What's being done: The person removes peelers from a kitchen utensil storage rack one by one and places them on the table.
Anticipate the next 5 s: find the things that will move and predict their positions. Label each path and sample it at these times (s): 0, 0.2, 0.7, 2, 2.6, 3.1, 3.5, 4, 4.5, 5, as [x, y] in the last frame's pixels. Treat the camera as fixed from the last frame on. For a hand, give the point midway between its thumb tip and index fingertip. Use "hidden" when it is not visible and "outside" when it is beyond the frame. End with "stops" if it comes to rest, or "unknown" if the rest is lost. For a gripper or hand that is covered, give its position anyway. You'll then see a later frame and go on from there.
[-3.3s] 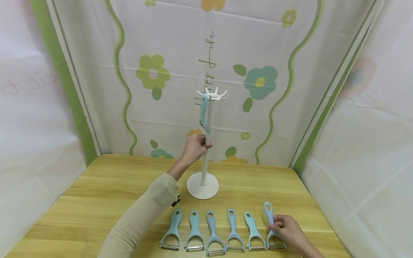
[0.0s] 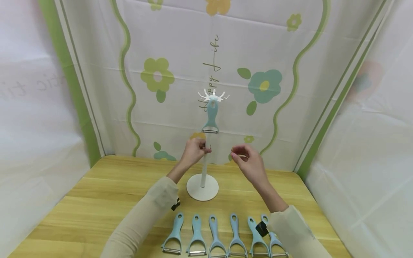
light teal peeler: [212, 118] [212, 118] [212, 118] [213, 117] [215, 119] [226, 131] [234, 138] [239, 145] [243, 155] [251, 165]
right hand: [232, 153] [229, 145] [219, 125] [210, 114] [212, 119] [224, 130] [231, 137] [237, 145] [241, 155] [249, 166]

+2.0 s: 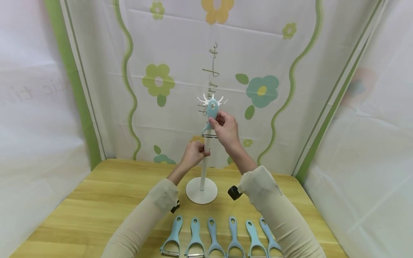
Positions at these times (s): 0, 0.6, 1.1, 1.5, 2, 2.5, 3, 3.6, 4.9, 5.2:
light teal peeler: [211, 120] [213, 121] [224, 133] [231, 139] [236, 146] [240, 156] [248, 166] [256, 178] [278, 209] [284, 217]
right hand: [209, 117] [211, 122] [222, 133] [229, 139] [235, 147] [239, 157] [247, 168] [255, 178] [277, 210] [283, 217]

